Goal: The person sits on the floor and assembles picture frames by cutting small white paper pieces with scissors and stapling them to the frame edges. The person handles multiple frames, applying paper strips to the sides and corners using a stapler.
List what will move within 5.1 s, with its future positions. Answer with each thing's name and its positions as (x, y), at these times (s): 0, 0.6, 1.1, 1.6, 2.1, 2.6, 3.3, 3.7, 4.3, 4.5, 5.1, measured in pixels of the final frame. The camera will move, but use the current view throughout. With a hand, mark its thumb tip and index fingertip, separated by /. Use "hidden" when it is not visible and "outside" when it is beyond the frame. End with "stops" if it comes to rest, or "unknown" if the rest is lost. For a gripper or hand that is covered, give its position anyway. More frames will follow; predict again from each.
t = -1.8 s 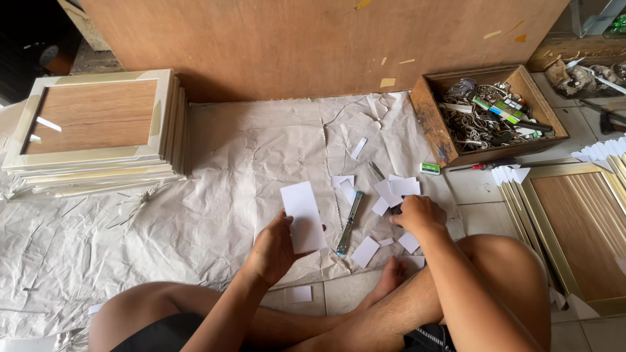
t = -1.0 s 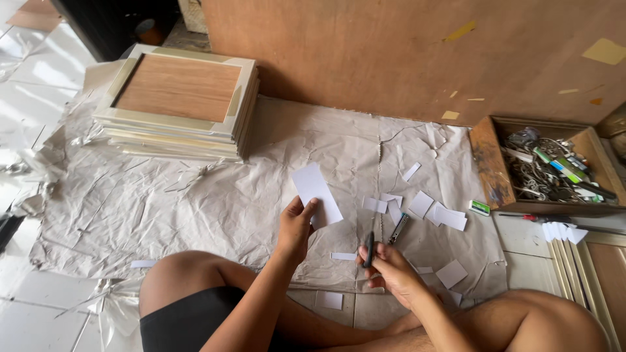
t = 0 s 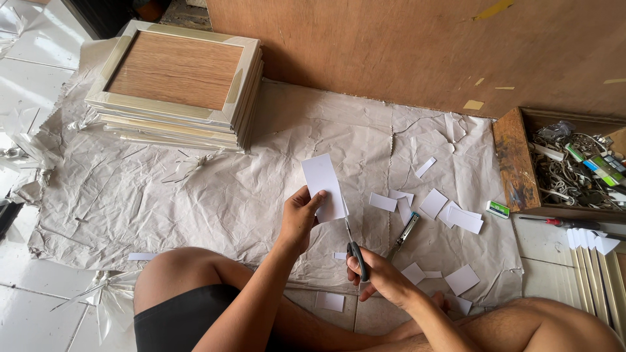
black-handled scissors: (353, 248) (348, 243) (355, 239) (362, 234) (353, 244) (352, 241) (357, 241) (347, 245) (347, 241) (350, 242) (348, 246)
white paper card: (325, 188) (319, 186) (334, 200) (336, 206) (321, 208) (323, 209) (314, 202) (325, 196) (324, 200) (319, 201) (314, 181)
left hand: (324, 193)/(328, 188) (319, 191)/(323, 186) (337, 207)/(340, 204) (338, 212)/(342, 204) (323, 210)/(317, 196) (325, 210)/(315, 199) (305, 206)/(315, 187) (322, 202)/(313, 175) (327, 204)/(320, 180) (326, 204)/(319, 180) (311, 187)/(309, 180)
right hand: (348, 261)/(350, 270) (349, 267)/(346, 268) (348, 255)/(354, 265) (355, 247)/(362, 258) (357, 259)/(355, 268) (355, 257)/(356, 266) (356, 256)/(359, 263) (347, 263)/(351, 269) (348, 259)/(355, 265) (354, 264)/(352, 264) (344, 262)/(350, 266)

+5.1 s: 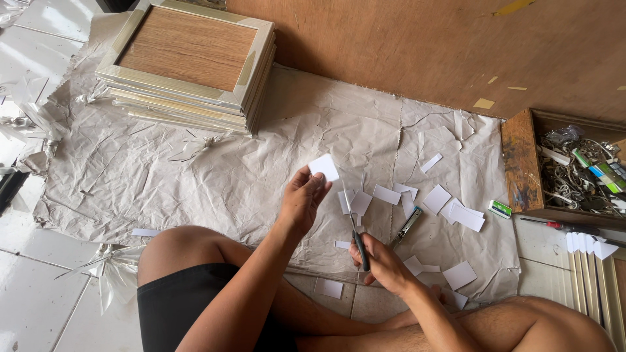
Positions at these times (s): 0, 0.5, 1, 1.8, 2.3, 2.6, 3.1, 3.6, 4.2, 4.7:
black-handled scissors: (356, 235) (359, 229) (358, 228) (382, 226) (426, 212) (432, 218) stops
white paper card: (324, 169) (343, 187) (340, 187) (342, 201) (345, 201) (347, 202) stops
white paper rectangle: (468, 217) (468, 217) (468, 217) (468, 217) (468, 217) (468, 217) (468, 217) (446, 223) (416, 231) (408, 232)
small white paper piece: (437, 198) (437, 198) (437, 198) (437, 198) (437, 198) (437, 198) (437, 198) (442, 195) (397, 217) (397, 217)
small white paper piece: (460, 275) (460, 275) (460, 275) (460, 275) (460, 275) (460, 275) (460, 275) (460, 275) (460, 275) (457, 248)
small white paper piece: hidden hidden hidden hidden (409, 270) (409, 270) (409, 270) (409, 270) (409, 270) (404, 257)
left hand: (321, 176)/(318, 168) (340, 190)/(341, 184) (341, 189)/(340, 181) (339, 208)/(336, 209) (359, 204)/(365, 201) (368, 205)/(373, 206) (401, 207)/(399, 207) (344, 240)/(343, 235) (372, 242)/(373, 235) (397, 259)/(401, 256)
right hand: (350, 251)/(354, 255) (354, 243)/(355, 252) (351, 240)/(357, 254) (371, 222)/(369, 236) (426, 228)/(442, 231) (430, 242)/(427, 236) (426, 217)/(423, 207) (442, 203)/(448, 193) (429, 211)/(441, 209) (455, 250)/(459, 246)

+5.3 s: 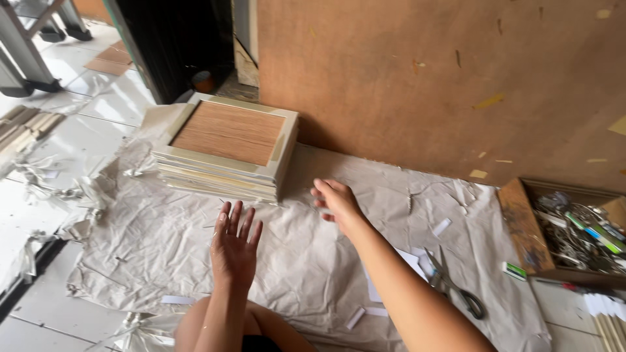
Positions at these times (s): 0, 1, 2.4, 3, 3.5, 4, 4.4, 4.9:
gold picture frame: (228, 132) (237, 135) (369, 242) stops
clear plastic film strips: hidden hidden (422, 245) (381, 251) (324, 241) (342, 256) (344, 231) (326, 240)
left hand: (224, 217)/(227, 204) (224, 215)/(235, 203) (295, 259)/(300, 262) (368, 288)/(366, 286) (337, 242)/(344, 257) (364, 259)/(356, 275) (347, 233)/(357, 237) (343, 246)/(347, 245)
right hand: (316, 181)/(314, 185) (279, 156)/(289, 161) (423, 272)/(429, 275) (394, 267)/(391, 255) (389, 292)/(388, 273) (406, 265)/(405, 259) (377, 246)/(376, 250) (383, 226)/(383, 214)

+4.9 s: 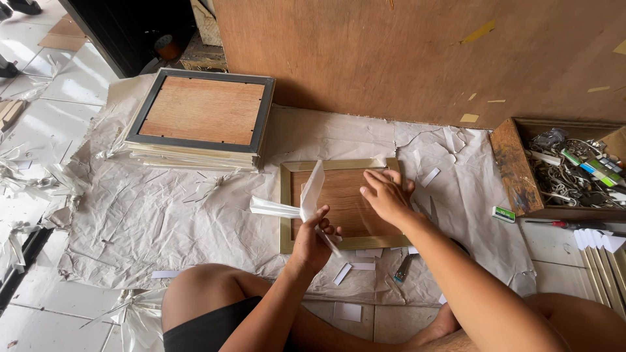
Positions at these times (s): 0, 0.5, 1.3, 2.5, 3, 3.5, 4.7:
clear plastic film strips: (303, 205) (302, 202) (375, 216) (351, 247) (379, 228) (375, 224) (364, 229)
left hand: (321, 210)/(326, 208) (314, 207)/(330, 207) (378, 266)/(364, 271) (355, 249)/(365, 255) (363, 243)/(360, 248) (385, 253)/(386, 250) (351, 232)/(360, 218)
right hand: (364, 186)/(364, 173) (344, 207)/(340, 194) (366, 225)/(364, 226) (352, 265)/(359, 272) (372, 218)/(377, 248) (376, 214)/(386, 240) (368, 236)/(364, 214)

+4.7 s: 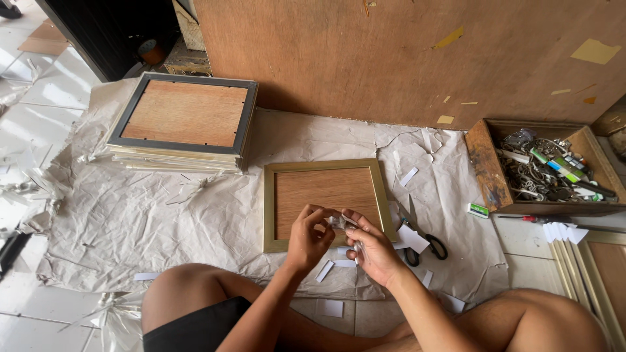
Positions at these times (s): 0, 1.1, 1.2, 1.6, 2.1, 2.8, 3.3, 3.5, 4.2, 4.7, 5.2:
gold picture frame: (328, 203) (328, 203) (328, 203) (327, 201) (294, 191) (291, 188) (293, 188) (295, 187) (296, 182) (296, 187) (289, 200)
small white paper piece: hidden hidden hidden hidden hidden (365, 226) (373, 167) (369, 169) (368, 161) (371, 171) (372, 186)
left hand: (330, 228)/(338, 215) (323, 219)/(324, 208) (307, 215)/(301, 201) (276, 199)/(262, 207) (229, 180)/(210, 172) (366, 173)/(359, 166) (358, 187)/(368, 159) (365, 184)/(369, 162) (369, 166)/(364, 157) (377, 178)/(378, 162) (375, 191)/(372, 183)
right hand: (346, 232)/(342, 211) (344, 205)/(344, 188) (365, 204)/(372, 191) (383, 209)/(392, 202) (360, 206)/(359, 201) (370, 225)/(368, 218) (381, 176)/(383, 169) (378, 176)/(382, 168) (365, 195)/(383, 164) (373, 179)/(385, 158) (401, 219)/(418, 225)

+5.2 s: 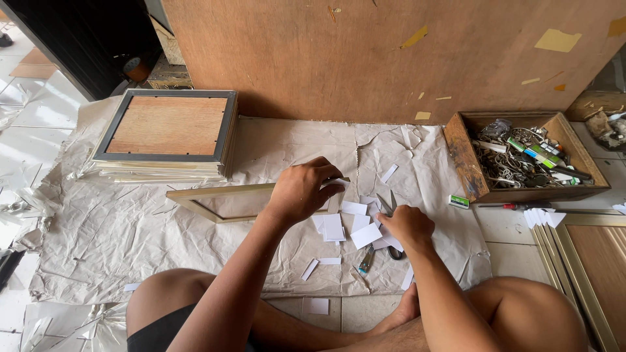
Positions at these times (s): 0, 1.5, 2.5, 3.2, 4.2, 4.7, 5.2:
metal and teal stapler: (369, 256) (348, 226) (372, 188) (361, 164) (361, 191) (335, 230) (337, 230)
gold picture frame: (254, 201) (263, 233) (257, 195) (258, 184) (255, 204) (255, 228) (253, 223)
small white paper piece: (338, 183) hidden (338, 188) (339, 169) (338, 206) (337, 243) (335, 238)
left hand: (341, 188)/(339, 180) (336, 245)/(342, 240) (337, 196)/(326, 192) (339, 176)/(330, 169) (335, 209)/(331, 200) (332, 248)/(328, 235) (331, 241)/(331, 228)
right hand: (380, 214)/(398, 220) (356, 246)/(343, 219) (354, 189)/(346, 185) (348, 173)/(344, 166) (343, 216)/(346, 182) (339, 252)/(321, 223) (339, 247)/(325, 224)

